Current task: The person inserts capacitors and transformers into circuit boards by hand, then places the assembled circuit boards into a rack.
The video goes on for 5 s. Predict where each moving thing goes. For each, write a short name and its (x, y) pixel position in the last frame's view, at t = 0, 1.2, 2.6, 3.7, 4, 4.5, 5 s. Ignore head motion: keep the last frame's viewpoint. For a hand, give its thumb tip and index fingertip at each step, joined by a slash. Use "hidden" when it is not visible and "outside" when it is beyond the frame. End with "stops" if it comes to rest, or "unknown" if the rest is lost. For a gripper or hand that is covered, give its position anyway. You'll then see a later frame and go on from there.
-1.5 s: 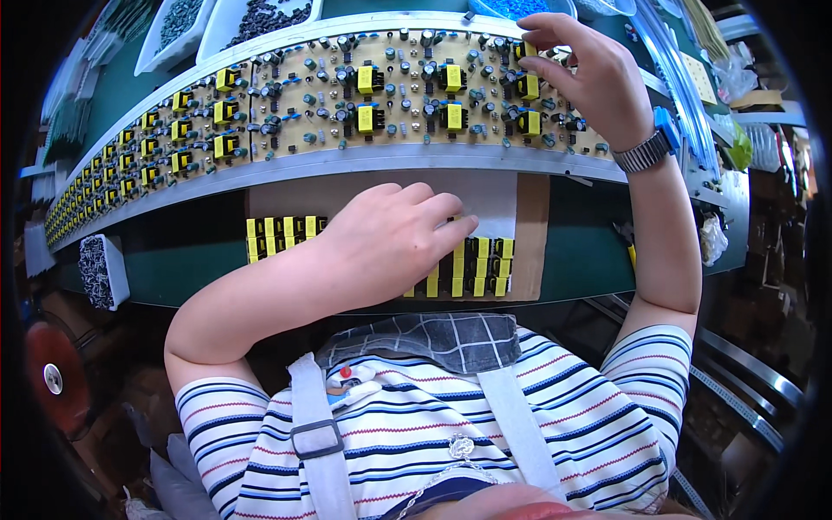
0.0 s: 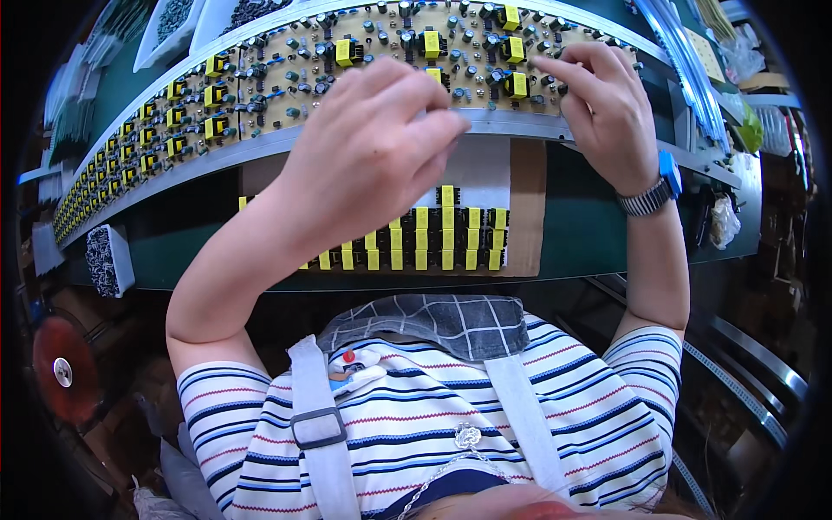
yellow transformer: hidden (396, 4) hidden (406, 18) stops
yellow transformer: hidden hidden (264, 215) (239, 63) (251, 47) (241, 54) (249, 57)
left hand: (436, 131)/(457, 111) (284, 221)/(301, 198) (254, 221)/(261, 203) (231, 59)/(241, 25) (246, 58)/(240, 44) (230, 53)/(244, 16) (236, 55)/(248, 28)
right hand: (585, 87)/(554, 63) (403, 7)/outside (316, 34)/(299, 7) (302, 133)/(277, 106) (331, 245)/(302, 215) (322, 248)/(305, 220) (319, 245)/(307, 220)

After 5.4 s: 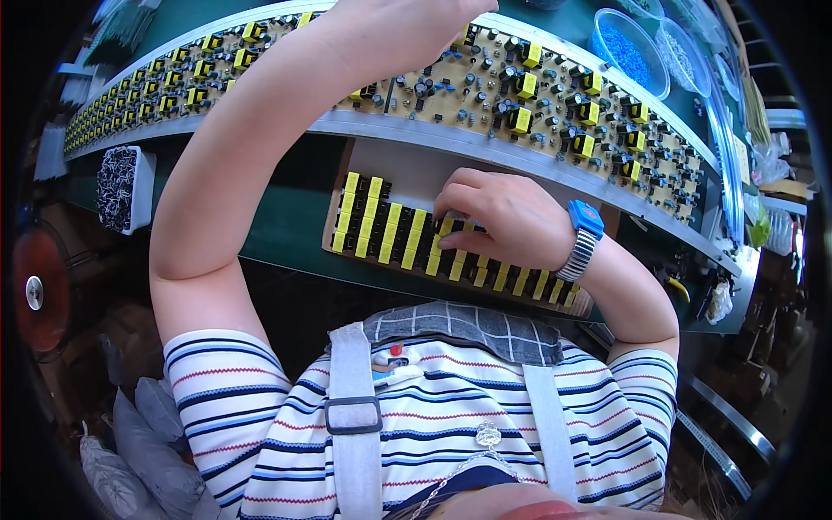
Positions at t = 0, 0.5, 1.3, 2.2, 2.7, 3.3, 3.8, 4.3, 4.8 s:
yellow transformer: (449, 225) (447, 225) (445, 224) (439, 51) (445, 62) (444, 50) stops
yellow transformer: hidden hidden hidden (346, 198) (346, 198) (346, 198) (359, 199) (427, 107) (423, 103)
left hand: (455, 26)/(470, 11) (445, 24)/(461, 15) (454, 45)/(472, 33) (156, 483)/(171, 503) (251, 457)/(276, 466) (310, 218)/(323, 197) (327, 201)/(341, 180) stops
right hand: (453, 241)/(449, 213) (449, 241)/(447, 214) (449, 239)/(443, 215) (434, 80)/(415, 42) (433, 80)/(421, 53) (419, 60)/(400, 38) (373, 214)/(366, 182) (427, 120)/(415, 79) (423, 122)/(413, 88)

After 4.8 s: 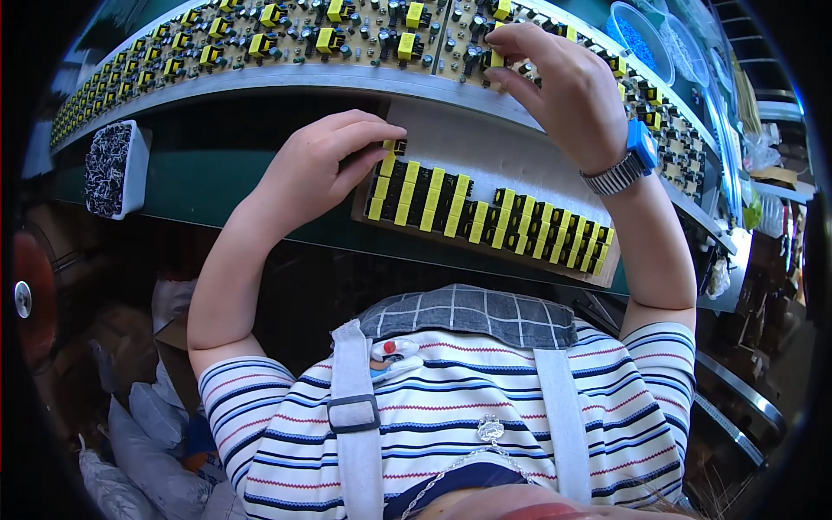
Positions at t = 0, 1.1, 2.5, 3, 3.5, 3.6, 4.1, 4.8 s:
yellow transformer: (391, 146) (391, 146) (391, 146) (650, 105) (716, 121) (707, 115) (708, 119) hidden
yellow transformer: hidden hidden hidden hidden hidden (583, 202) (590, 201) (694, 129)
left hand: (381, 157)/(400, 132) (381, 208)/(382, 151) (418, 125)/(430, 107) (483, 181)/(507, 159) (601, 209)/(617, 198) (605, 208)/(617, 198) (616, 204)/(618, 194) (714, 143)/(721, 132)
right hand: (497, 76)/(493, 40) (503, 77)/(507, 59) (482, 145)/(462, 118) (644, 130)/(650, 101) (714, 127)/(718, 109) (707, 121)/(709, 104) (712, 126)/(714, 114) (648, 233)/(649, 211)

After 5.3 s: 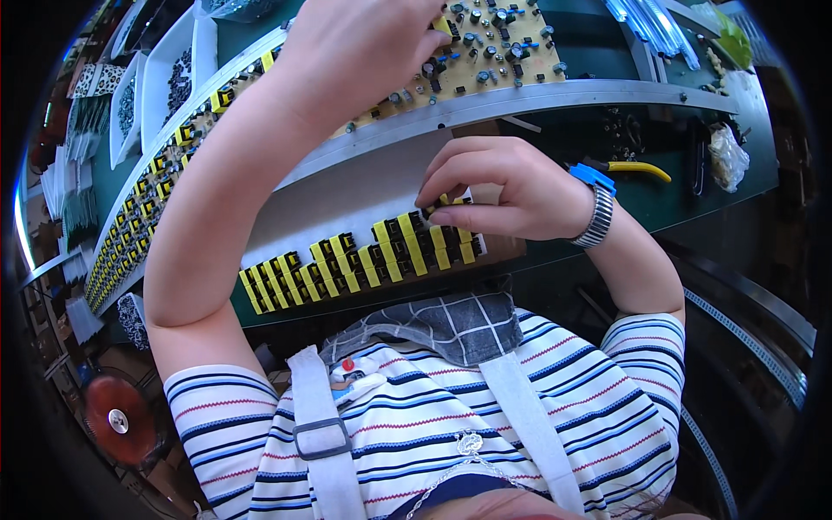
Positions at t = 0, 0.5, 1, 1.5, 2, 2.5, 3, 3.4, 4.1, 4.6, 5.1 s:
yellow transformer: (439, 205) outside outside hidden hidden hidden hidden hidden hidden (502, 1) (502, 1)
yellow transformer: hidden (457, 206) (447, 215) (427, 177) (454, 82) (450, 74) (453, 72) (451, 82) stops
yellow transformer: hidden hidden hidden (440, 240) (459, 240) (524, 77) (506, 27) (493, 46) (503, 28) stops
yellow transformer: hidden hidden hidden hidden hidden hidden hidden (368, 248) (360, 261) (518, 77) (522, 67)
left hand: (435, 34)/(451, 2) (433, 48)/(460, 23) (429, 238)/(434, 211) (420, 198)/(428, 165) (452, 90)/(471, 47) (438, 88)/(458, 40) (462, 103)/(481, 79) (410, 151)/(420, 133) (319, 284)/(334, 262) (324, 275)/(342, 248) (325, 270)/(343, 242)
right hand: (447, 218)/(430, 199) outside (506, 3)/outside (480, 199)/(466, 174) (478, 254)/(462, 226) (543, 107)/(533, 69) (526, 38)/outside (517, 50)/(501, 15) (393, 255)/(369, 244) (544, 85)/(524, 43) (551, 78)/(529, 49)

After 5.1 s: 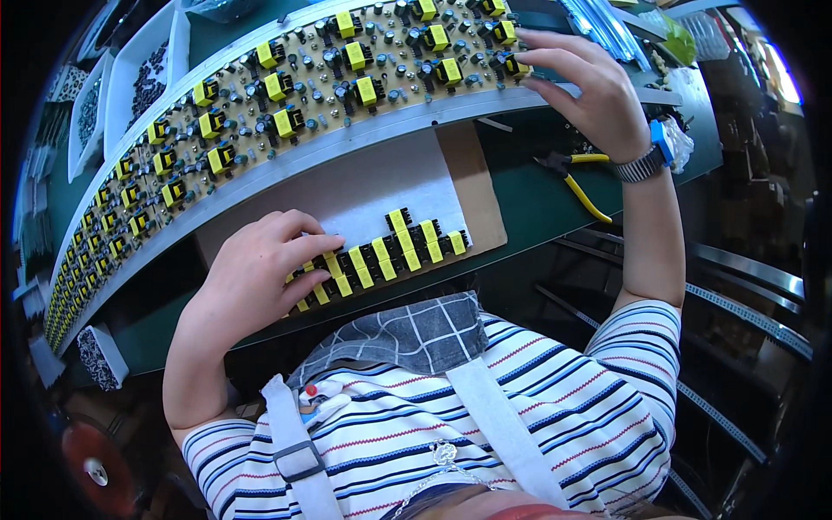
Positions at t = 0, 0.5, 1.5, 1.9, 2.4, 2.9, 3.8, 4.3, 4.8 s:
circuit board panel: (435, 39) (435, 39) (435, 39) (435, 39) (435, 39) (435, 39) (435, 39) (431, 38) (453, 40)
cardboard tray of transformers: (356, 216) (356, 216) (302, 279) (177, 343) (157, 322) (151, 336) (138, 370) stops
left hand: (317, 276)/(338, 243) (322, 274)/(340, 242) (290, 378)/(273, 364) (170, 396)/(155, 383) (156, 360)/(153, 347) (261, 310)/(308, 286) (425, 387)/(443, 365) (352, 199)/(358, 130) (337, 35)/(314, 41)
right hand: (542, 76)/(526, 49) (570, 63)/(549, 45) (451, 320)/(438, 285) (248, 380)/(226, 351) (324, 252)/(317, 234) (496, 217)/(489, 207) (573, 51)/(568, 39) (532, 28)/(525, 25) (537, 29)/(531, 26)

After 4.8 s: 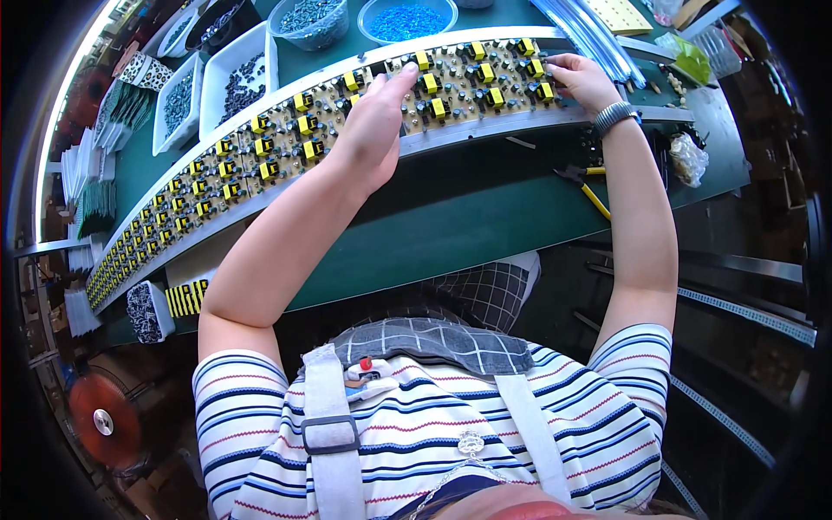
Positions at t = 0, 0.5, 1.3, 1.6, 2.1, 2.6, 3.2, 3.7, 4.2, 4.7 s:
circuit board panel: (484, 74) (481, 63) (698, 281) (716, 403) (701, 461) (687, 472) (691, 470) (695, 466) (703, 463) (718, 456)
left hand: (413, 69)/(395, 72) (399, 37)/(411, 42) (766, 164)/(722, 149) (789, 354)/(771, 329) (758, 432)/(744, 432) (735, 444)/(721, 446) (728, 457)/(722, 451) (731, 448)/(726, 442) stops
right hand: (546, 62)/(544, 61) (555, 61)/(550, 59) (717, 363)/(714, 344) (691, 464)/(695, 453) (656, 506)/(661, 503) (649, 512)/(650, 511) (654, 505)/(655, 506) (668, 495)/(667, 498) (679, 489)/(678, 492) (697, 481)/(695, 483)

